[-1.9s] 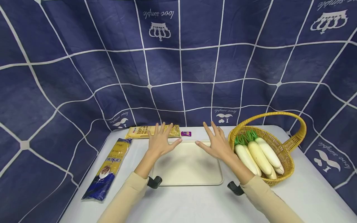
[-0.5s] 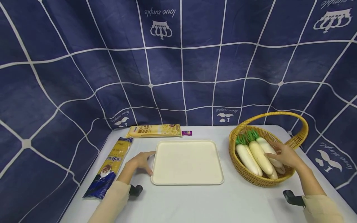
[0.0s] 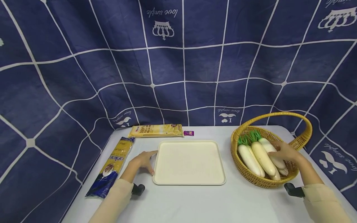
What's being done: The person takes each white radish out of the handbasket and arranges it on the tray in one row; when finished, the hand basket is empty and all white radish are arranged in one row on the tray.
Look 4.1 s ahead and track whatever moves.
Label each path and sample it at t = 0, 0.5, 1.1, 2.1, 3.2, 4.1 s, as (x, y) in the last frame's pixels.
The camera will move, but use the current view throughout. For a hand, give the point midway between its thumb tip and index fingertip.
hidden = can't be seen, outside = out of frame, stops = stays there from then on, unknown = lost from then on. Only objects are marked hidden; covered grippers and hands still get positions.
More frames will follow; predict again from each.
white radish with green leaves: (271, 152) (271, 152) (271, 147) (272, 159) (262, 170) (239, 172)
right hand: (271, 150) (270, 148) (273, 144) (278, 156) (266, 169) (241, 168)

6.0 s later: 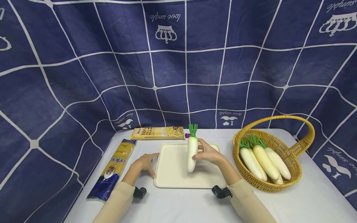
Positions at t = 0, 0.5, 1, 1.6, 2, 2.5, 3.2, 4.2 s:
white radish with green leaves: (192, 153) (180, 154) (171, 158) (164, 160) (164, 163) stops
right hand: (192, 150) (179, 151) (170, 155) (162, 156) (162, 160) (162, 162) (162, 163) (168, 159)

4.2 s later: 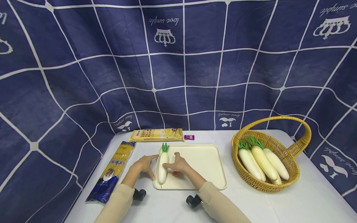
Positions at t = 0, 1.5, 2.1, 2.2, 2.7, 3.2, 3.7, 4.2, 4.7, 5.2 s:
right hand: (167, 161) (204, 167) (232, 168) (238, 168) (256, 158) (262, 156) (262, 156) (261, 158) (262, 161) (265, 156)

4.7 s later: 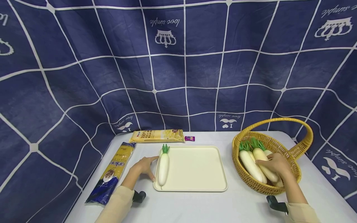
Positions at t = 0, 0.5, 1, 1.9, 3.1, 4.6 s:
yellowish-white radish with green leaves: (264, 164) (264, 162) (264, 159) (260, 164) (230, 168) (197, 164)
right hand: (263, 163) (266, 158) (268, 156) (262, 160) (230, 165) (196, 161)

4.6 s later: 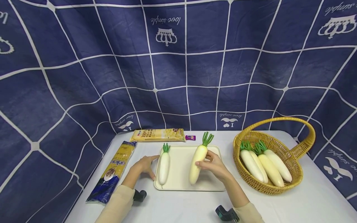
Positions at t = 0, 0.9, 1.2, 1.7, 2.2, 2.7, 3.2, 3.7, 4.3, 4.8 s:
yellowish-white radish with green leaves: (198, 164) (182, 162) (178, 163) (176, 163) (174, 166) (174, 167) (173, 169) stops
right hand: (196, 160) (179, 159) (175, 159) (173, 160) (171, 164) (171, 167) stops

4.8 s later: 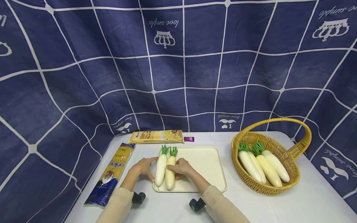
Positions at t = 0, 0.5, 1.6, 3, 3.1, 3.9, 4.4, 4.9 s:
right hand: (169, 170) (176, 169) (219, 169) (271, 160) (271, 160) (267, 159) (264, 159) (270, 156)

